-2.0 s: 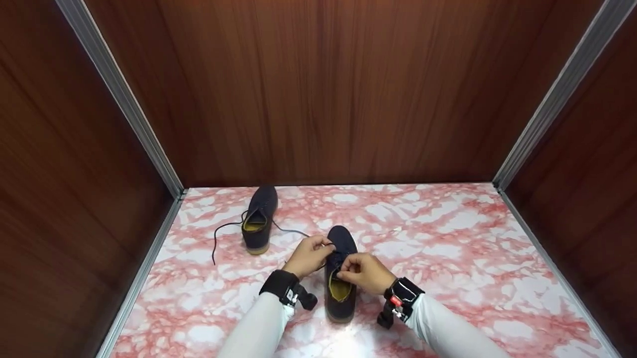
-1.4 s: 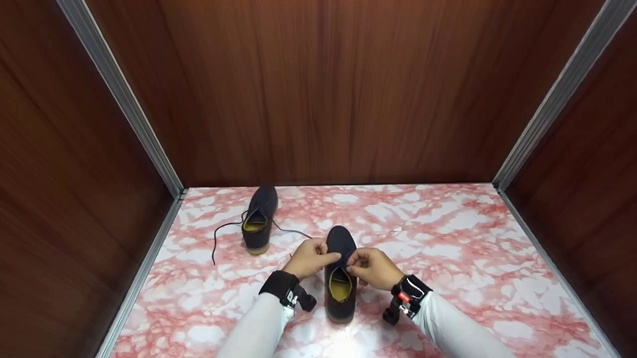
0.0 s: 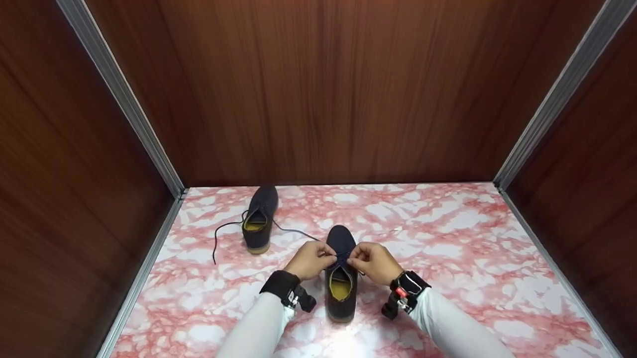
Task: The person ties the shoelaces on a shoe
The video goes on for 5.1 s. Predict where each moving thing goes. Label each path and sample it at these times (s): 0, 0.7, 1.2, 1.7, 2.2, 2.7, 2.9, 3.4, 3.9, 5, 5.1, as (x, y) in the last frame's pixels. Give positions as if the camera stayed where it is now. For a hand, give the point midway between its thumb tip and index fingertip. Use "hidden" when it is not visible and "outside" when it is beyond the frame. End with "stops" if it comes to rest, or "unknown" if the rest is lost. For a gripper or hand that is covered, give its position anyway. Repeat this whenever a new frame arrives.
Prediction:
right hand: (355, 258) (345, 251) (350, 254) (351, 257) (352, 257) (351, 256) (350, 256) (350, 257) (350, 257) (346, 276) (345, 276)

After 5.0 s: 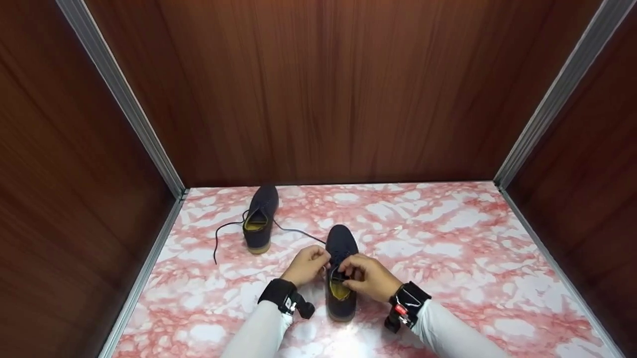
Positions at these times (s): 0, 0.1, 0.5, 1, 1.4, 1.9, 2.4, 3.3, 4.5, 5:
right hand: (347, 275) (345, 275) (345, 275) (353, 264) (362, 253) (367, 249) (372, 254) (378, 253) (380, 256) (381, 257)

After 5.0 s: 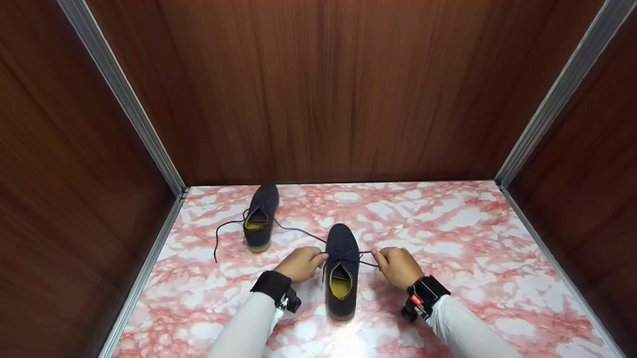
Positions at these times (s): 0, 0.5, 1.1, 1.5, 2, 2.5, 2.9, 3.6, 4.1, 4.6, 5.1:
left hand: (328, 258) (325, 257) (320, 259) (316, 261) (319, 266) (324, 266) (326, 266) (319, 264) (324, 267) (335, 274) (343, 277)
right hand: (382, 256) (390, 253) (394, 253) (396, 252) (396, 253) (391, 258) (390, 259) (404, 256) (392, 265) (370, 278) (360, 281)

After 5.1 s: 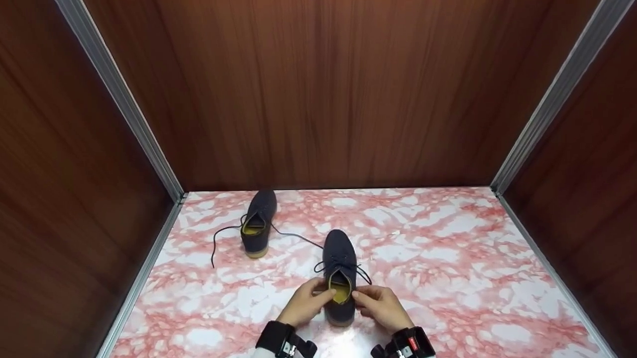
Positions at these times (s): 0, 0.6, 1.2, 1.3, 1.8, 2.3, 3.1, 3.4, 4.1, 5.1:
navy lace-up shoe with yellow lining: (339, 277) (352, 252) (357, 234) (357, 233) (356, 223) (356, 222) stops
left hand: (339, 282) (354, 259) (359, 249) (358, 247) (357, 248) (359, 247) (357, 242) (354, 241) (282, 215) (248, 230)
right hand: (357, 287) (370, 262) (374, 245) (373, 243) (373, 235) (373, 242) (372, 239) (374, 239) (372, 240) (376, 223)

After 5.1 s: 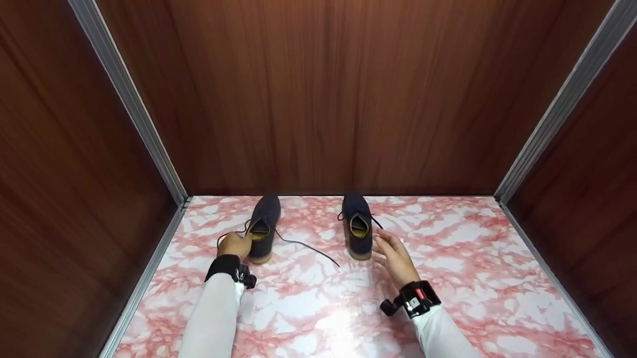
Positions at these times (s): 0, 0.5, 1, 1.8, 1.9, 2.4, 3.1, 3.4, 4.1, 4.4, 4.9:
navy lace-up shoe with yellow lining: (263, 229) (263, 228) (264, 231) (292, 244) (300, 253) (318, 278) (329, 283) stops
left hand: (253, 235) (255, 236) (258, 240) (281, 267) (287, 275) (303, 304) (326, 293) (331, 289) (315, 264) (308, 257) (306, 244)
right hand: (381, 231) (360, 233) (338, 242) (328, 254) (328, 254) (333, 261) (343, 266) (351, 260) (379, 265) (386, 264) (380, 270)

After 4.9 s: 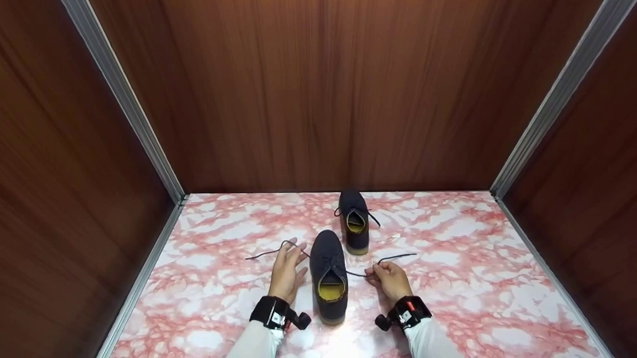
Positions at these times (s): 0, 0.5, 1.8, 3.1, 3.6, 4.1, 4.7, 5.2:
left hand: (303, 240) (306, 237) (353, 255) (350, 263) (343, 256) (340, 254) stops
right hand: (377, 264) (376, 264) (387, 244) (337, 223) (350, 220) (364, 240) (352, 255) (350, 255)

